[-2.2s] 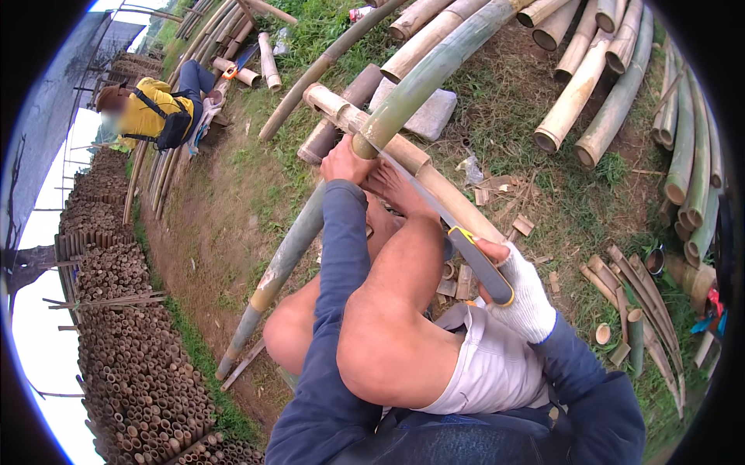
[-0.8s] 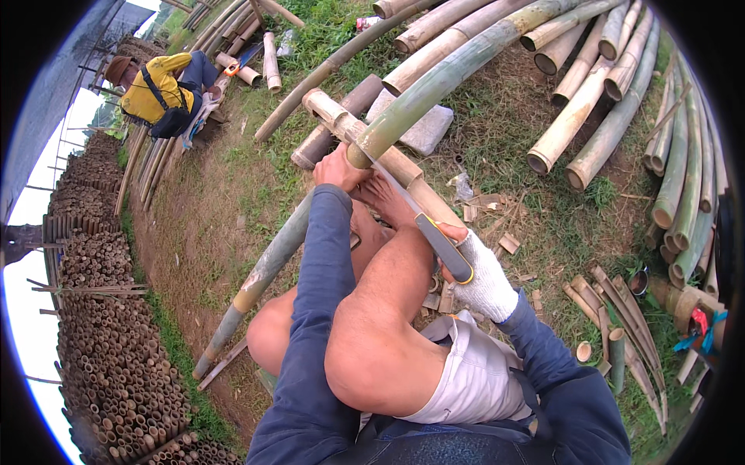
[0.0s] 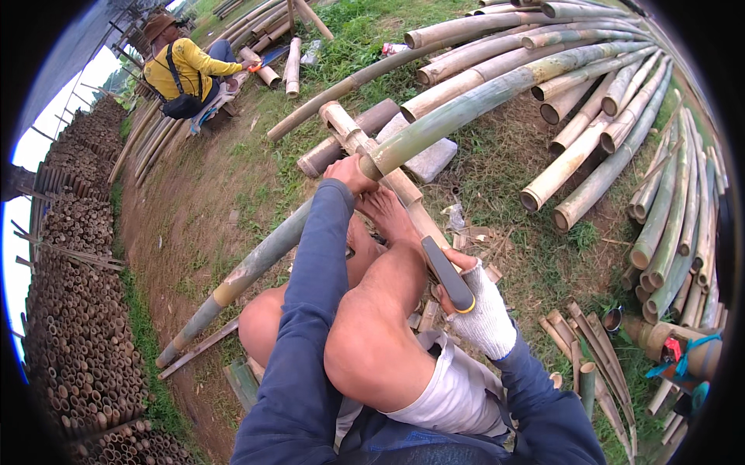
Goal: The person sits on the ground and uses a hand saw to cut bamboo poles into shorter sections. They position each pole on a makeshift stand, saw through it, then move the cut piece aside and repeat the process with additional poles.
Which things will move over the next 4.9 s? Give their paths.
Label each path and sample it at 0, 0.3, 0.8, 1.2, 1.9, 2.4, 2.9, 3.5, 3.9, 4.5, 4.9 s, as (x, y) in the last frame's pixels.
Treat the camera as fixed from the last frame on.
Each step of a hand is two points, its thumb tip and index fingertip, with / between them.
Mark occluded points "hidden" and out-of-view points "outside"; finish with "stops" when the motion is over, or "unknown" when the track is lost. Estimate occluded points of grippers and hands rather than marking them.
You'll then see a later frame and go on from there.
hand saw with yellow and black handle: (421, 232) (419, 231) (438, 260) (390, 191) (416, 229) (384, 183) (396, 202) (402, 209) (437, 266) (432, 255) (377, 175)
long green bamboo pole: (495, 93) (491, 94) (485, 97) (495, 94) (516, 82) (523, 80) (511, 85) (519, 81) (520, 81) (516, 82) (508, 87)
right hand: (444, 298)/(450, 259) (438, 282)/(440, 246) (465, 330)/(470, 293) (417, 245)/(418, 212) (436, 287)/(439, 248) (397, 230)/(400, 192) (412, 251)/(414, 215) (415, 259)/(419, 223) (451, 336)/(458, 294) (446, 324)/(451, 285) (391, 216)/(397, 188)

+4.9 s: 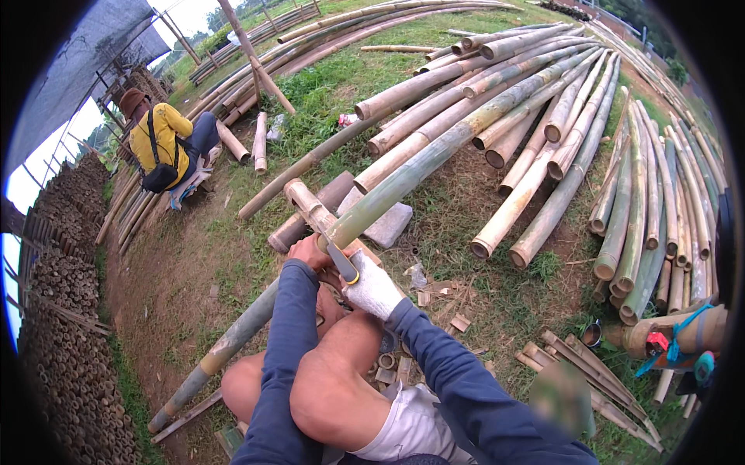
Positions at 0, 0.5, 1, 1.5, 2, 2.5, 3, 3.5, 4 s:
hand saw with yellow and black handle: (333, 250) (364, 282) (393, 318) (368, 290) (384, 310) (344, 262) (329, 243) (336, 255) (404, 333)
long green bamboo pole: (448, 144) (434, 155) (429, 160) (427, 160) (423, 164) (425, 164) (419, 167) (425, 162) (425, 164)
right hand: (349, 286)/(351, 259) (386, 322)/(384, 294) (419, 367)/(418, 338) (386, 330)/(385, 303) (412, 365)/(412, 337) (368, 302)/(367, 275) (346, 279)/(346, 255) (355, 299)/(359, 273) (430, 388)/(432, 363)

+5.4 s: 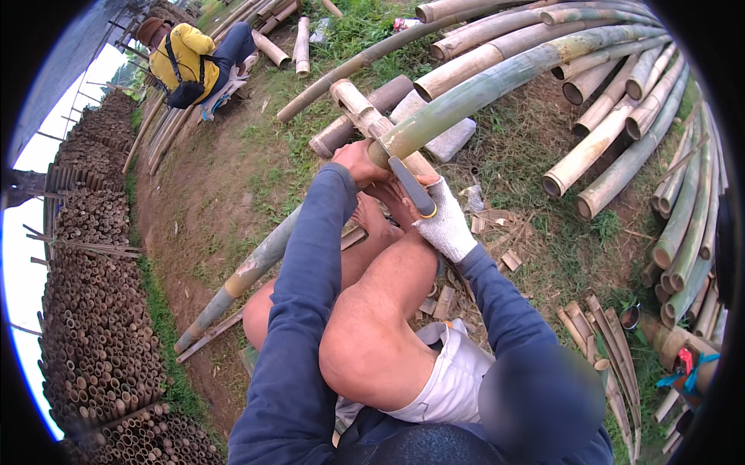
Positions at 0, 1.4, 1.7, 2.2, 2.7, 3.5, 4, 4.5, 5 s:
hand saw with yellow and black handle: (395, 163) (395, 171) (423, 209) (419, 203) (422, 210) (455, 269) (394, 170) (391, 175) (405, 189)
long green bamboo pole: (506, 73) (514, 68) (510, 73) (511, 72) (510, 73) (510, 74) (508, 71) (521, 61) (530, 62)
right hand: (404, 201)/(414, 181) (418, 231)/(429, 208) (439, 263)/(451, 244) (427, 249)/(440, 230) (435, 266)/(449, 245) (473, 345)/(487, 332) (406, 216)/(419, 188) (389, 224)/(412, 175) (409, 239)/(421, 185)

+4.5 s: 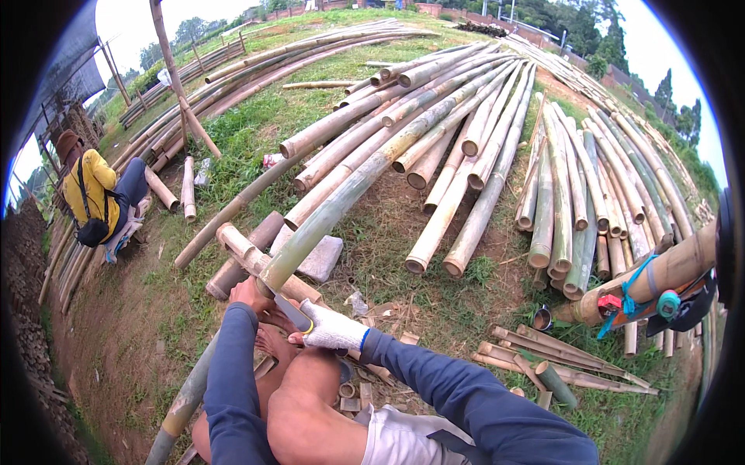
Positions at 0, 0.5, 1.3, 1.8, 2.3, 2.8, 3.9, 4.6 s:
hand saw with yellow and black handle: (281, 302) (295, 311) (305, 337) (438, 279) (460, 279) (431, 341) (440, 352) (462, 329)
long green bamboo pole: (370, 170) (377, 167) (367, 183) (370, 180) (370, 180) (376, 173) (380, 165) (364, 194)
grey-green bamboo section with yellow band: (193, 389) (189, 394) (178, 415) (195, 403) (213, 392) stops
left hand: (275, 304)/(256, 286) (279, 306)/(262, 288) (277, 313)/(263, 293) (288, 324)/(271, 303) (289, 331)/(269, 311) (301, 280)/(278, 258) (304, 288)/(284, 277) (283, 290)/(274, 289)
right hand: (290, 342)/(298, 298) (310, 349)/(307, 304) (328, 343)/(330, 336) (588, 266)/(534, 244) (560, 305)/(531, 280) (443, 386)/(456, 358) (452, 391)/(461, 373) (535, 386)/(527, 370)

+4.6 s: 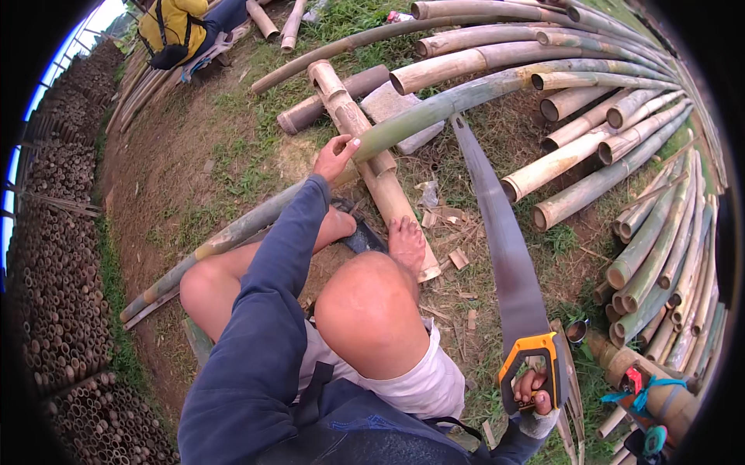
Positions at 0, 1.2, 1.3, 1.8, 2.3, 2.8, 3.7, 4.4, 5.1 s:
hand saw with yellow and black handle: (516, 285) (438, 165) (430, 157) (378, 159) (369, 153) (476, 175) (520, 266) (547, 238) (631, 195)
long green bamboo pole: (489, 87) (500, 52) (497, 50) (487, 62) (479, 61) (499, 65) (511, 81) (431, 77) (406, 100)
left hand: (358, 141)/(350, 137) (318, 65)/(341, 96) (303, 66)/(337, 93) (320, 102)/(342, 104) (319, 90)/(336, 101) (312, 97)/(344, 117) (408, 139)/(400, 110) (241, 210)/(251, 183) (255, 207)/(246, 170)
right hand: (532, 395)/(538, 373) (457, 290)/(483, 271) (449, 279)/(471, 267) (409, 266)/(421, 256) (395, 254)/(410, 237) (476, 287)/(493, 267) (528, 361)/(544, 325) (579, 346)/(568, 336) (632, 417)/(630, 378)

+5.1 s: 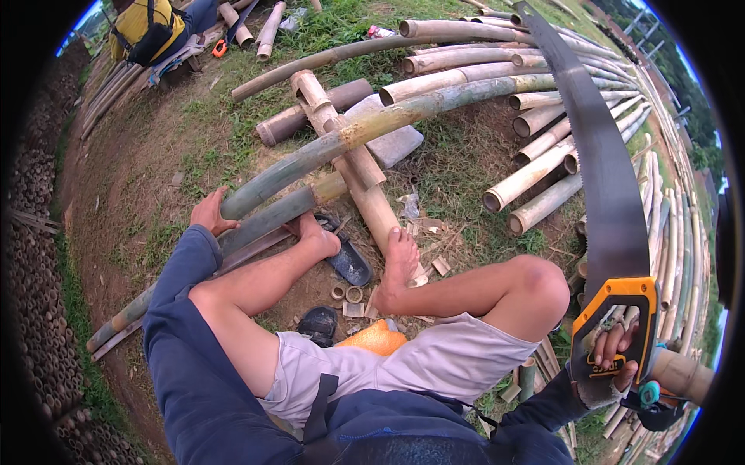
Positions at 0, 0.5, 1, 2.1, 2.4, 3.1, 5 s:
hand saw with yellow and black handle: (612, 209) (361, 188) (377, 198) (504, 217) (464, 219) (440, 234) (432, 232)
long green bamboo pole: (390, 119) (415, 112) (418, 110) (360, 135) (368, 133) stops
pale split bamboo measuring stick: (250, 250) (250, 250) (250, 250) (250, 250) (250, 250) (237, 286) (366, 128)
left hand: (236, 227)/(225, 186) (315, 186)/(297, 151) (315, 182)/(296, 155) (221, 238)/(216, 236) (259, 275)/(244, 253) (246, 298)/(246, 281) (258, 212)/(238, 200)
right hand: (636, 364)/(626, 340) (406, 257)/(419, 231) (419, 263)/(435, 240) (561, 275)/(547, 276) (487, 253)/(481, 255) (486, 247)/(485, 242) (494, 81)/(485, 80)

